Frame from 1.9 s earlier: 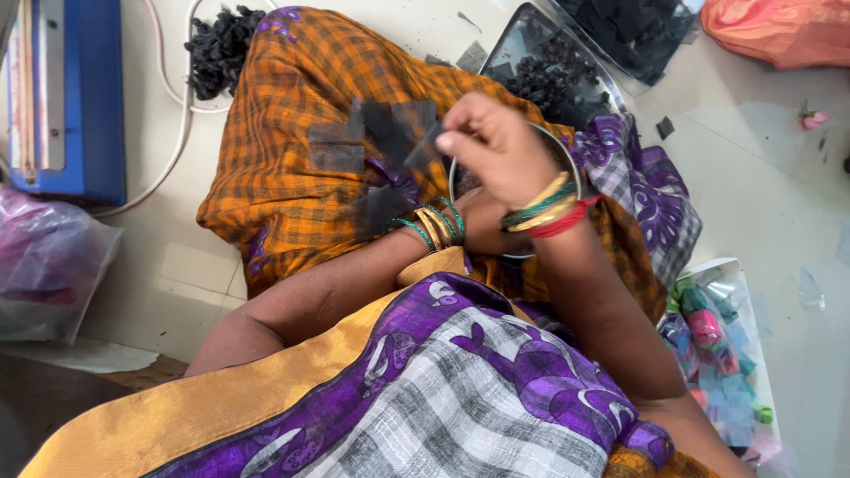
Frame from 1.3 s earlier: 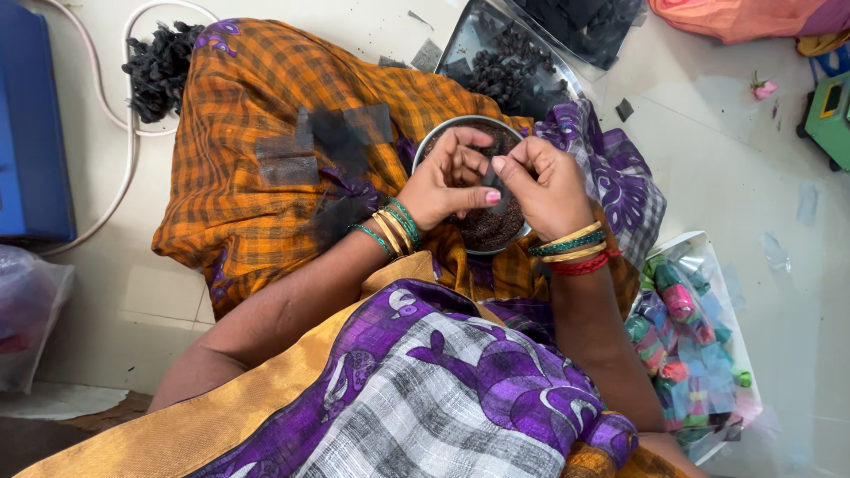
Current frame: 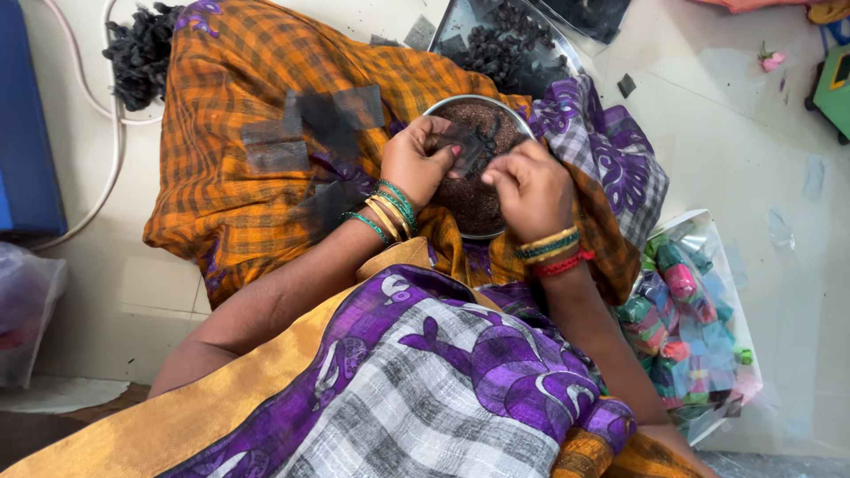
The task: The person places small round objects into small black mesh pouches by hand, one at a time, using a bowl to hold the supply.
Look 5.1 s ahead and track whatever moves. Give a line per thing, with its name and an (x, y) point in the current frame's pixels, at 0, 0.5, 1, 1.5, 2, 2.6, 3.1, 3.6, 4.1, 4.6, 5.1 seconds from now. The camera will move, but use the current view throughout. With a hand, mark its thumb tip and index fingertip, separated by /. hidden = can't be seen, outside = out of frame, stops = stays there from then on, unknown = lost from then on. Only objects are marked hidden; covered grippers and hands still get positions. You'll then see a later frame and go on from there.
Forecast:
black mesh square: (470, 153) (458, 156) (469, 159) (467, 161) (473, 157) (468, 158) (475, 155) (478, 153) (480, 154) (472, 144) (458, 139)
left hand: (457, 148)/(456, 131) (454, 153)/(458, 133) (459, 154)/(464, 139) (449, 146)/(460, 140) (460, 151)/(469, 146) (465, 160)/(468, 150) (464, 172)/(454, 109) (460, 176)/(457, 125) (471, 157)/(492, 141) (470, 149)/(477, 165) (461, 143)/(480, 142)
right hand: (489, 173)/(491, 172) (463, 148)/(463, 140) (484, 152)/(484, 144) (491, 157)/(482, 148) (480, 155)/(487, 149) (478, 160)/(474, 147) (485, 154)/(479, 142) (485, 157)/(485, 144) (496, 151)/(494, 144) (479, 151)/(487, 139) (468, 192)/(460, 153)

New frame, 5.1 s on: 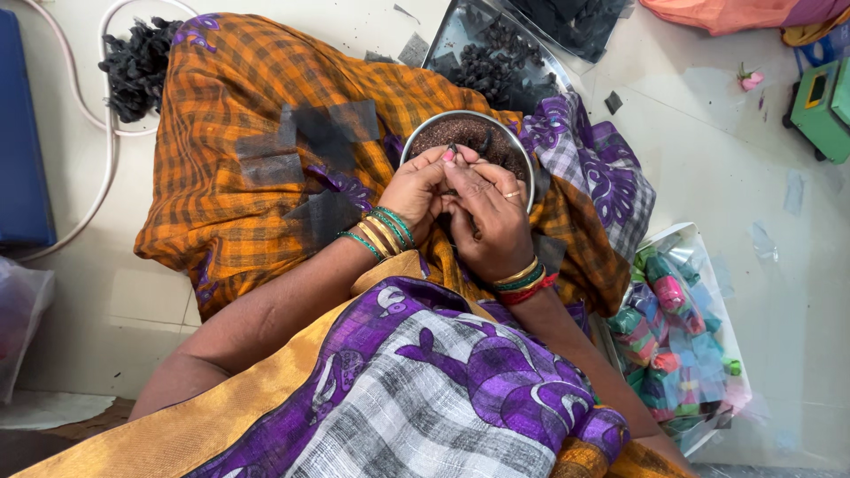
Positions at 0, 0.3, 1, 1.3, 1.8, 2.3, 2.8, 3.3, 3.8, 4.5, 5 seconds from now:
black mesh square: (452, 150) (467, 158) (482, 172) (480, 180) (479, 183) (478, 180) (486, 196) (478, 183) (486, 173) hidden hidden
black mesh square: (353, 121) (353, 121) (353, 121) (353, 121) (353, 121) (353, 121) (353, 121) (353, 121) (353, 121) (353, 121) (463, 138)
left hand: (454, 154)/(473, 153) (460, 162)/(466, 183) (468, 170)/(475, 206) (473, 180)/(469, 203) (474, 184)/(467, 207) (473, 179)/(465, 206) (475, 203)/(475, 202) (475, 182)/(463, 205) (483, 173)/(475, 196) (505, 243)/(488, 249) (466, 166)/(482, 175)
right hand: (461, 202)/(454, 164) (492, 182)/(493, 159) (486, 183)/(484, 179) (491, 183)/(486, 172) (481, 190)/(483, 182) (485, 182)/(484, 191) (497, 180)/(497, 216) (481, 190)/(482, 178) (493, 169)/(484, 188) (419, 128)/(412, 122) (484, 128)/(493, 113)

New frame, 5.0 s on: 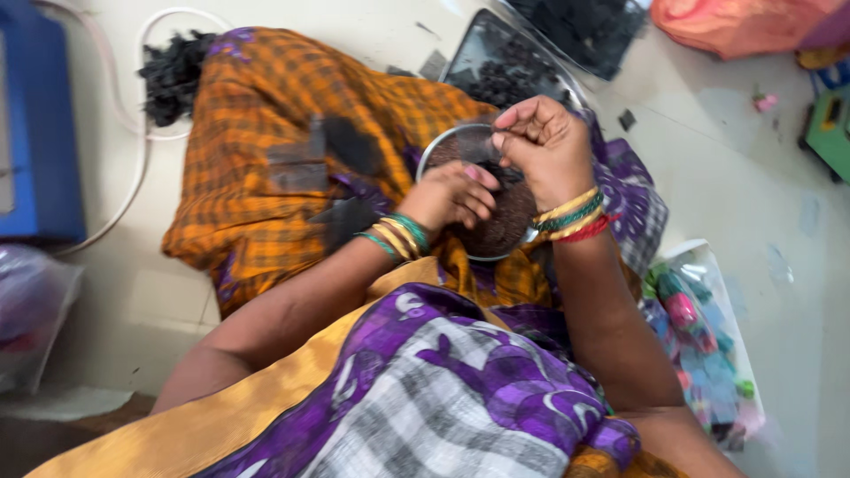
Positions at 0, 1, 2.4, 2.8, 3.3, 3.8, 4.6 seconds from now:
black mesh square: (478, 146) (467, 165) (479, 183) (479, 186) (480, 187) (486, 188) (484, 176)
left hand: (479, 173)/(495, 183) (457, 166)/(462, 163) (462, 177)/(468, 169) (468, 179)/(473, 175) (466, 186)/(470, 177) (476, 197)/(471, 156) (477, 182)/(492, 173)
right hand: (498, 136)/(507, 122) (495, 185)/(495, 183) (498, 181)/(488, 173) (485, 185)/(485, 179) (484, 186)/(489, 183) (490, 185)/(484, 176) (494, 181)/(500, 174)

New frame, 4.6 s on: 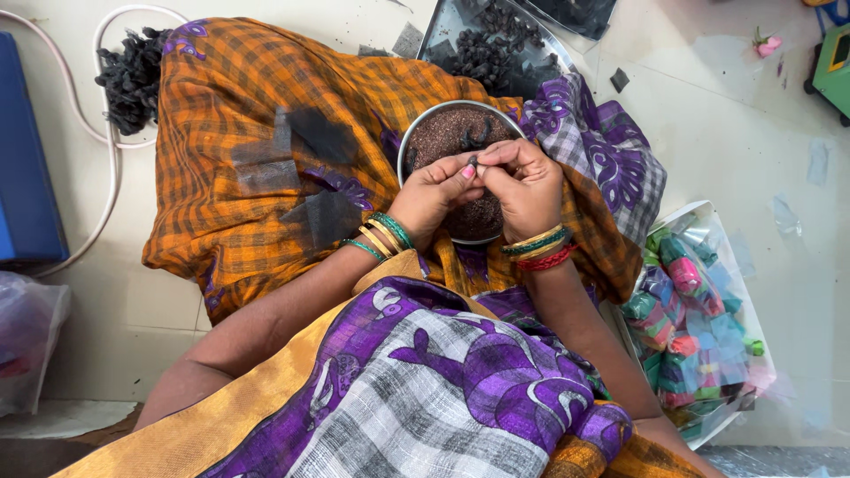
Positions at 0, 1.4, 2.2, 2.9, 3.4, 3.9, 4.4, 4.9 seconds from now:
black mesh square: (473, 162) (462, 156) (480, 187) (480, 192) (486, 186) (487, 197) (482, 185) (480, 175)
left hand: (468, 168)/(484, 158) (450, 154)/(465, 160) (475, 194)/(476, 206) (476, 191)/(472, 212) (482, 190)/(474, 204) (477, 212)/(478, 203) (479, 183)/(475, 203) (476, 179)/(472, 202)
right hand: (484, 167)/(489, 159) (470, 193)/(465, 178) (489, 196)/(478, 172) (487, 190)/(487, 186) (496, 173)/(499, 187) (495, 180)/(492, 216) (484, 195)/(482, 173) (487, 171)/(488, 183)

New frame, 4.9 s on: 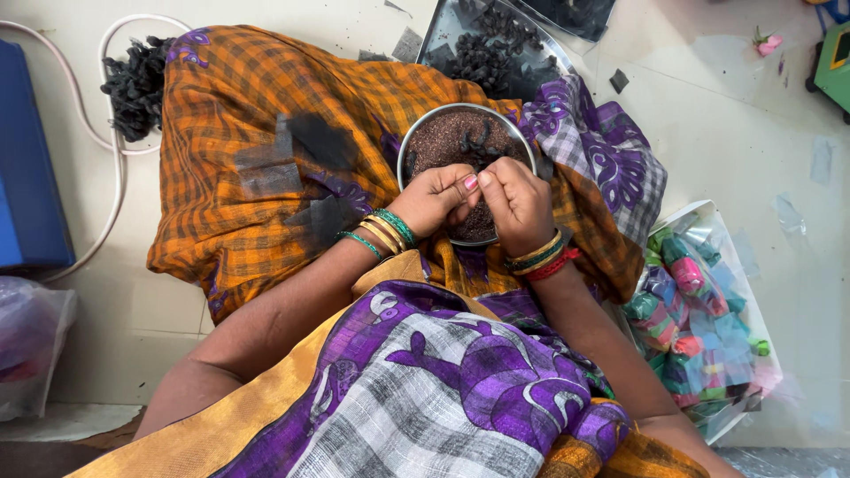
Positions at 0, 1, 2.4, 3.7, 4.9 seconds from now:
black mesh square: (268, 173) (268, 173) (429, 163) (454, 160) (454, 174)
left hand: (473, 181)/(470, 204) (479, 175)/(474, 198) (457, 170)/(465, 169) (444, 154)/(447, 156) (441, 162)/(450, 160)
right hand: (484, 172)/(485, 184) (483, 168)/(481, 167) (427, 135)/(436, 123) (480, 184)/(482, 181) (476, 169)/(477, 166)

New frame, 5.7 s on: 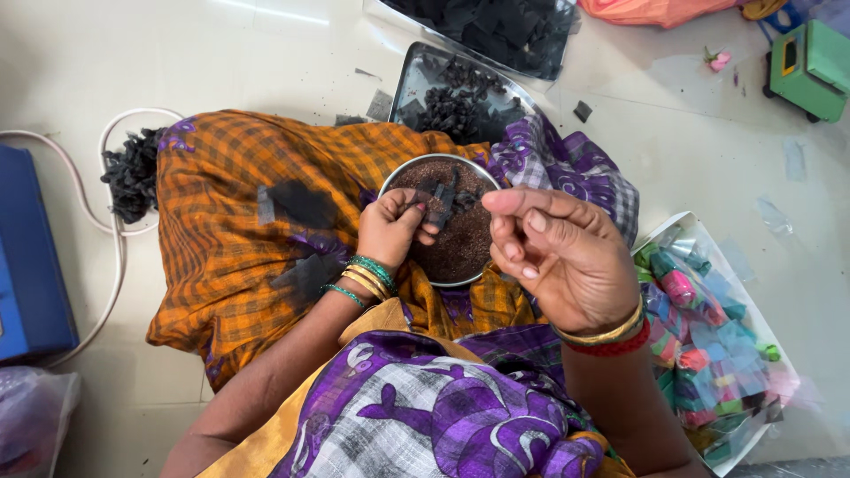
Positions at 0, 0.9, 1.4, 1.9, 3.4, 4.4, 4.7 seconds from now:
left hand: (420, 203)/(431, 201) (425, 196)/(433, 193) (425, 201)/(436, 195) (430, 203)/(436, 199) (440, 207)/(430, 183) (438, 213)/(429, 207) (439, 213)/(431, 203)
right hand: (540, 219)/(503, 199) (534, 195)/(514, 181) (461, 197)/(458, 190) (454, 210)/(453, 199) (452, 214)/(449, 201) (443, 226)/(437, 200) (446, 223)/(440, 204)

